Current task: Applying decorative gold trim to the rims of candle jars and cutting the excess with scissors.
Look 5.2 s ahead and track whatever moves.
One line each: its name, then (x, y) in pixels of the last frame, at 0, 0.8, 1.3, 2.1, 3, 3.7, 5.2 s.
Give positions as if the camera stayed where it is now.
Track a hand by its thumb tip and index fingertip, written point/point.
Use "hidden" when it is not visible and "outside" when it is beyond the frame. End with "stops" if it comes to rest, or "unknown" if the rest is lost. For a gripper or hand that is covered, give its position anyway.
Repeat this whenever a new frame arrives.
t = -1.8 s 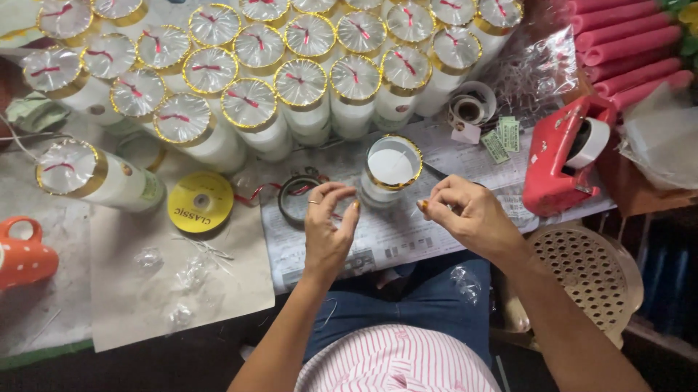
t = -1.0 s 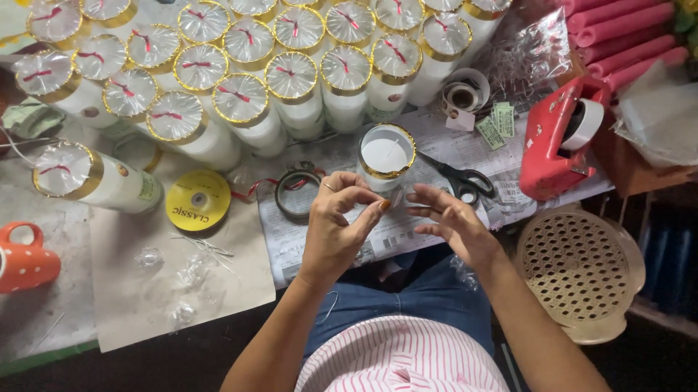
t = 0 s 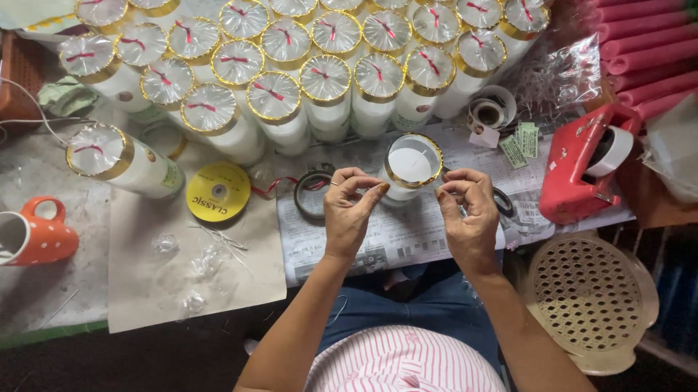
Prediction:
strip of clear tape: hidden hidden hidden hidden hidden (525, 224) (423, 210)
left hand: (388, 186)/(382, 182) (390, 174)/(384, 170) (389, 182)/(391, 178) (422, 188)/(404, 187) (377, 177)/(371, 166) (413, 196)/(391, 127) (411, 207)/(406, 209)
right hand: (441, 190)/(442, 190) (435, 181)/(447, 167) (434, 192)/(435, 185) (505, 165)/(514, 145) (611, 217)/(611, 218) (545, 225)/(537, 225) (448, 218)/(434, 210)

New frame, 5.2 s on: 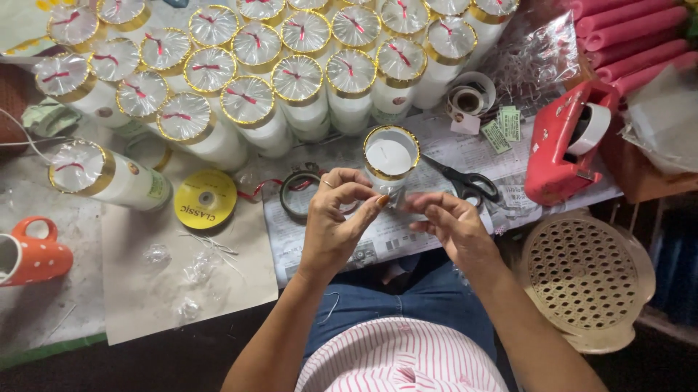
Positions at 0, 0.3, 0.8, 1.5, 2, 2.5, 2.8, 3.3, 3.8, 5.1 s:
clear plastic bag: hidden hidden hidden hidden hidden hidden hidden (692, 113) (672, 109) (694, 102)
strip of clear tape: (397, 201) (398, 186) (398, 178) (393, 173) hidden hidden hidden hidden hidden hidden
left hand: (384, 199)/(381, 202) (373, 187)/(368, 185) (375, 179)/(370, 176) (363, 162)/(360, 160) (385, 172)/(391, 178) (382, 183)/(378, 168) (347, 209)/(341, 204) (362, 230)/(359, 226) (328, 251)/(326, 250) (328, 252)/(324, 253)
right hand: (427, 208)/(415, 201) (423, 185)/(426, 186) (423, 172)/(426, 174) (421, 162)/(425, 158) (399, 174)/(397, 175) (424, 168)/(418, 157) (459, 293)/(455, 273) outside (662, 136)/(653, 133) outside

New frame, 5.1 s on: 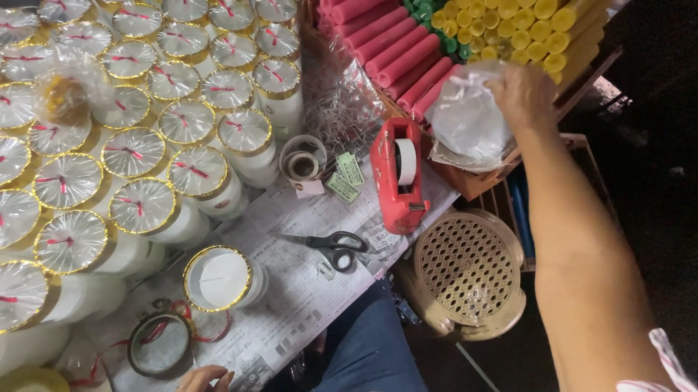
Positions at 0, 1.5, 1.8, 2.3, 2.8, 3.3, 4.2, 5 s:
clear plastic bag: (471, 111) (359, 358) (306, 332) outside outside (222, 384) outside (163, 391)
left hand: (231, 371)/(227, 374) (308, 350)/(302, 347) (234, 371)/(241, 368) outside outside (236, 358)/(211, 386) (199, 375)/outside outside
right hand: (496, 79)/(505, 82) (396, 283)/(402, 284) (378, 259)/(377, 264) (292, 391)/(300, 388) (276, 376)/(270, 360) outside outside (189, 328)/(169, 281)

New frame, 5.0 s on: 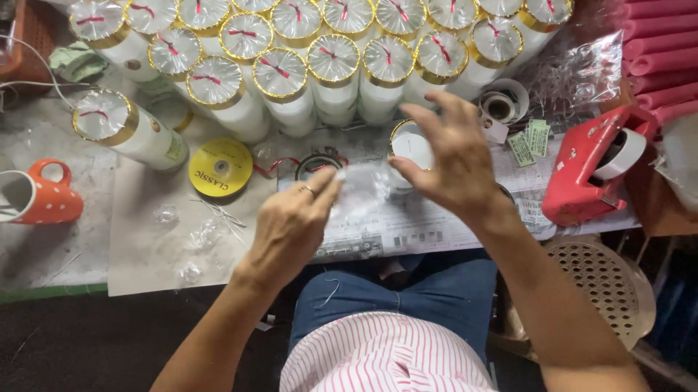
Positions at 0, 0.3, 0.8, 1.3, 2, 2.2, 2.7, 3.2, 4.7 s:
white candle jar with gold rim: (409, 152) (420, 162) (473, 165) (424, 187) (408, 159) (408, 157) (405, 154) (402, 154) (429, 144)
clear plastic bag: (363, 191) (344, 162) (413, 187) (392, 180) (398, 179) (400, 177) (401, 173) (400, 165) (447, 113)
left hand: (316, 196)/(336, 181) (293, 196)/(314, 154) (397, 194)/(407, 174) (383, 193)/(395, 154) (376, 173)/(373, 162) (371, 166)/(371, 151) (373, 165)/(370, 148) (373, 149)/(370, 128) (449, 168)/(423, 143)
right hand: (393, 163)/(409, 115) (421, 175)/(437, 122) (512, 186)/(546, 169) (427, 211)/(467, 165) (429, 159)/(428, 153) (419, 157)/(421, 159) (422, 154)/(423, 154) (426, 154)/(427, 150) (511, 74)/(501, 75)

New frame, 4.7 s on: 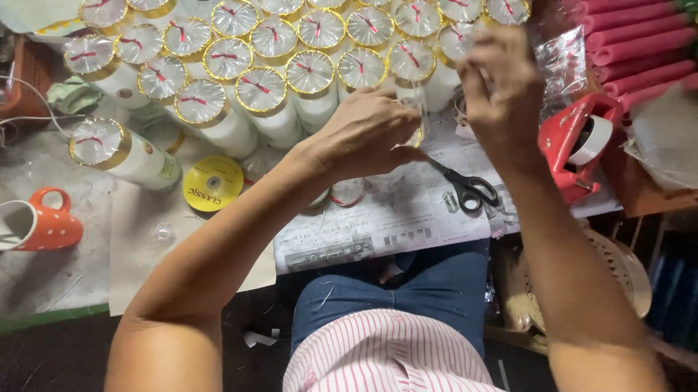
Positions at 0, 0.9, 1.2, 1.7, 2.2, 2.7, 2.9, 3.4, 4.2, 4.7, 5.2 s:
white candle jar with gold rim: (401, 139) (396, 159) (404, 178) (359, 180) (391, 178) (390, 177) (390, 176) (395, 178) stops
clear plastic bag: (414, 109) (391, 155) (397, 177) (354, 179) (380, 179) (380, 177) (375, 177) (385, 177) (386, 180) (387, 179) (393, 181)
left hand: (422, 160)/(396, 139) (362, 66)/(357, 106) (327, 145)/(336, 158) (282, 151)/(292, 171) (320, 206)/(320, 186) (307, 161)/(295, 165) (287, 160)/(270, 155) (371, 170)/(364, 171) (361, 174)/(356, 175) (359, 170)/(366, 160) (365, 202)/(375, 166)
right hand: (468, 68)/(459, 69) (477, 184)/(469, 183) (472, 172)/(466, 177) (428, 166)/(424, 169) (452, 161)/(451, 161) (454, 160)/(455, 162) (458, 158)/(455, 160) (437, 173)/(444, 148) (430, 171)/(434, 170) (431, 170)/(437, 169) (482, 163)/(479, 165)

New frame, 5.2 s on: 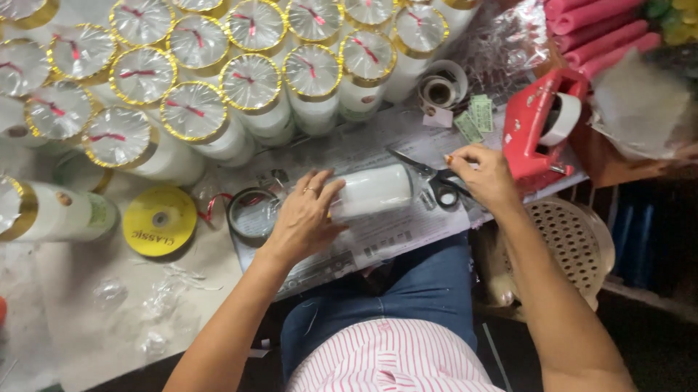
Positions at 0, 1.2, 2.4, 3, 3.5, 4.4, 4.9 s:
white candle jar with gold rim: (368, 193) (364, 180) (362, 180) (366, 181) (365, 182) (354, 190) (367, 182)
clear plastic bag: (364, 194) (361, 181) (359, 181) (363, 183) (363, 184) (348, 194) (363, 183)
left hand: (337, 220)/(342, 181) (331, 213)/(335, 173) (331, 214)/(338, 176) (333, 214)/(337, 176) (335, 214)/(337, 177) (339, 219)/(313, 170) (367, 173)/(344, 165)
right hand: (453, 161)/(451, 164) (516, 188)/(516, 190) (452, 126)/(455, 119) (564, 153)/(565, 152) (525, 191)/(524, 193) (327, 177)/(339, 155) (372, 206)/(373, 202)

